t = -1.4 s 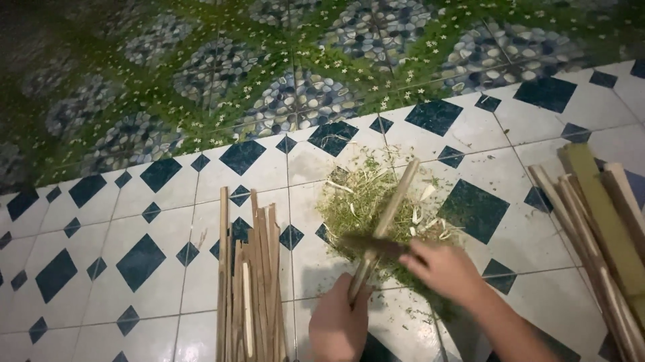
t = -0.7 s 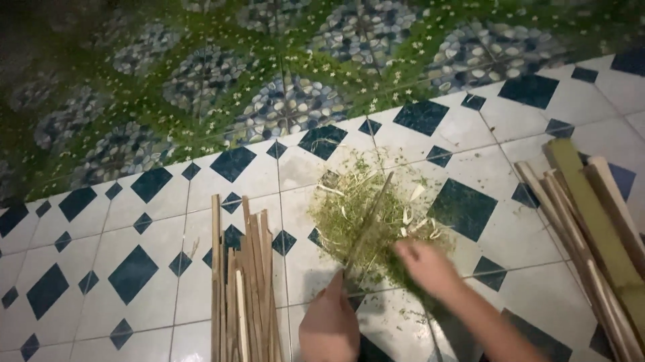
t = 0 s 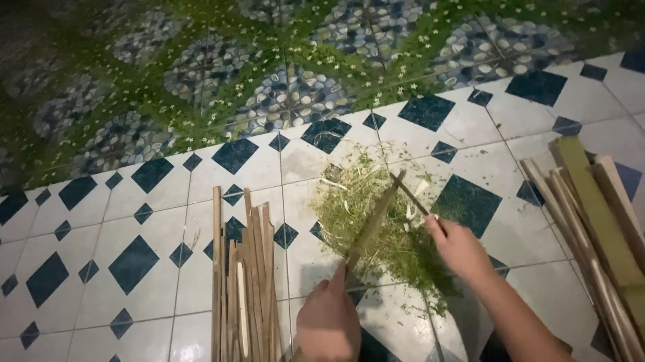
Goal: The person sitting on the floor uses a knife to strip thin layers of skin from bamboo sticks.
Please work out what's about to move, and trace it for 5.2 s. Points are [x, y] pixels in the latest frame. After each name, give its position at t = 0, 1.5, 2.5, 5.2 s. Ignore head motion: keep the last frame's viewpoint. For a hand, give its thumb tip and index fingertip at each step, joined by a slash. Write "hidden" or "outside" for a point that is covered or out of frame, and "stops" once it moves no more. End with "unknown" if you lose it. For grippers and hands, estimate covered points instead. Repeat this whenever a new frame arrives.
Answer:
dark-bladed knife: [415, 201] [403, 210] [380, 236] hidden
left hand: [340, 294]/[342, 265] [353, 291]/[346, 294] [358, 291]/[348, 301] unknown
right hand: [425, 222]/[431, 228] [412, 226]/[416, 250] [399, 245]/[406, 247] unknown

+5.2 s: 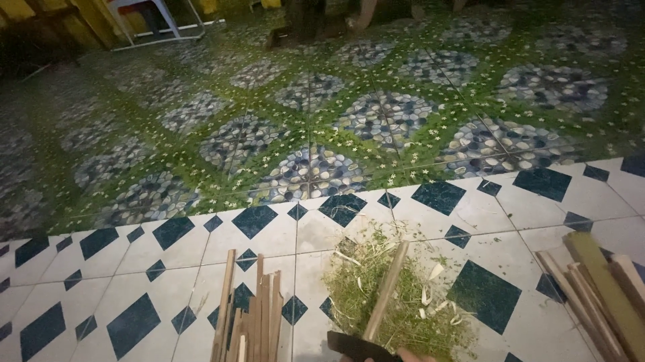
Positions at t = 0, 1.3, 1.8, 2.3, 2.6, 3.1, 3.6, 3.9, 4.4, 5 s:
dark-bladed knife: hidden [374, 355] [382, 350] [397, 327] [401, 316] [387, 349] stops

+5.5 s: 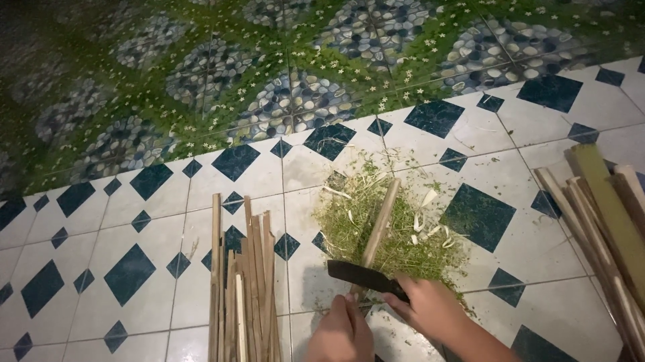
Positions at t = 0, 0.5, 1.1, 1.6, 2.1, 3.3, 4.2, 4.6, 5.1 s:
dark-bladed knife: [370, 279] [371, 280] [369, 280] [366, 286] [380, 281] [381, 284] [387, 274] [387, 274] [387, 268]
flat bamboo strip: [375, 239] [376, 240] [375, 239] [374, 237] [385, 243] [393, 243] stops
left hand: [351, 303]/[355, 307] [350, 305]/[355, 307] [348, 302]/[355, 306] [343, 303]/[352, 309] [358, 305]/[364, 315] [364, 306]/[371, 303] [362, 307]/[368, 312] [368, 311]/[364, 296] [364, 306]/[369, 293]
right hand: [384, 296]/[402, 291] [385, 295]/[399, 285] [384, 297]/[398, 274] [388, 301]/[400, 304] [394, 291]/[403, 267] [407, 299]/[406, 290] [412, 286]/[403, 266] [414, 290]/[412, 272] [408, 289]/[396, 265]

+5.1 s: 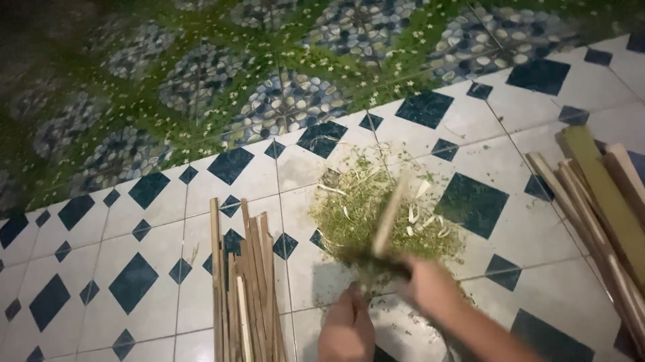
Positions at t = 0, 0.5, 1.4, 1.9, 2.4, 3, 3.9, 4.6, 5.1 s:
dark-bladed knife: [379, 263] [380, 260] [384, 248] [378, 249] [366, 267] [388, 255] [375, 266] [364, 263] [376, 246]
flat bamboo strip: [383, 235] [378, 234] [372, 241] [378, 240] [388, 250] [366, 241] [365, 238] [366, 241] [363, 244]
left hand: [358, 303]/[363, 289] [359, 301]/[360, 303] [353, 313]/[353, 293] [357, 312]/[360, 289] [362, 317]/[360, 284] [350, 309]/[352, 292] [354, 298]/[349, 314] [352, 296]/[345, 315] [351, 301]/[345, 318]
right hand: [401, 282]/[388, 260] [395, 284]/[393, 280] [407, 251]/[418, 288] [407, 247]/[419, 284] [388, 300]/[393, 288] [411, 266]/[410, 260] [398, 257]/[406, 282] [389, 259]/[404, 295] [402, 253]/[405, 289]

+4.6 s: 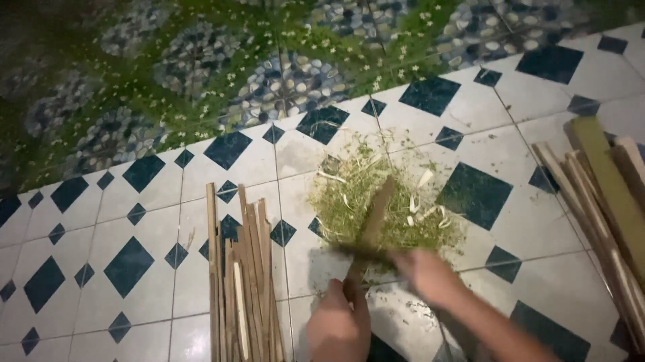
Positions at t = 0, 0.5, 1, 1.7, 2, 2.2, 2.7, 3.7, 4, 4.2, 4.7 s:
dark-bladed knife: [367, 253] [380, 237] [368, 260] [389, 244] stops
right hand: [393, 250]/[406, 286] [406, 244]/[407, 280] [392, 281]/[397, 277] [418, 240]/[428, 275] [413, 243]/[433, 277] stops

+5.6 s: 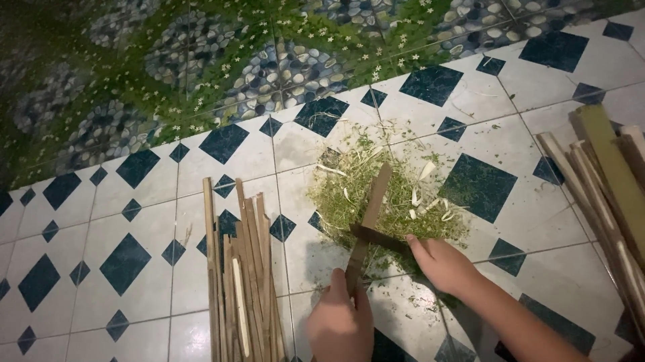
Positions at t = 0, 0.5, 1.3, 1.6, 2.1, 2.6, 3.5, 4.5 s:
dark-bladed knife: [385, 240] [376, 258] [357, 271] [358, 266] [353, 270] [359, 297] [398, 240] [381, 271]
flat bamboo strip: [368, 224] [368, 252] [367, 247] [363, 237] [359, 235] [357, 260] [410, 210] [392, 230]
left hand: [355, 292]/[348, 287] [357, 303]/[349, 299] [351, 295]/[350, 290] [348, 291]/[344, 301] [347, 298]/[345, 297] [343, 332]/[340, 329] [391, 262]/[387, 261] [384, 295]/[379, 285]
right hand: [411, 238]/[433, 272] [404, 253]/[430, 282] [385, 285]/[378, 279] [386, 279]/[391, 287] [379, 280]/[394, 274] [394, 308]/[395, 287] [431, 266]/[435, 266] [414, 300]/[414, 298]

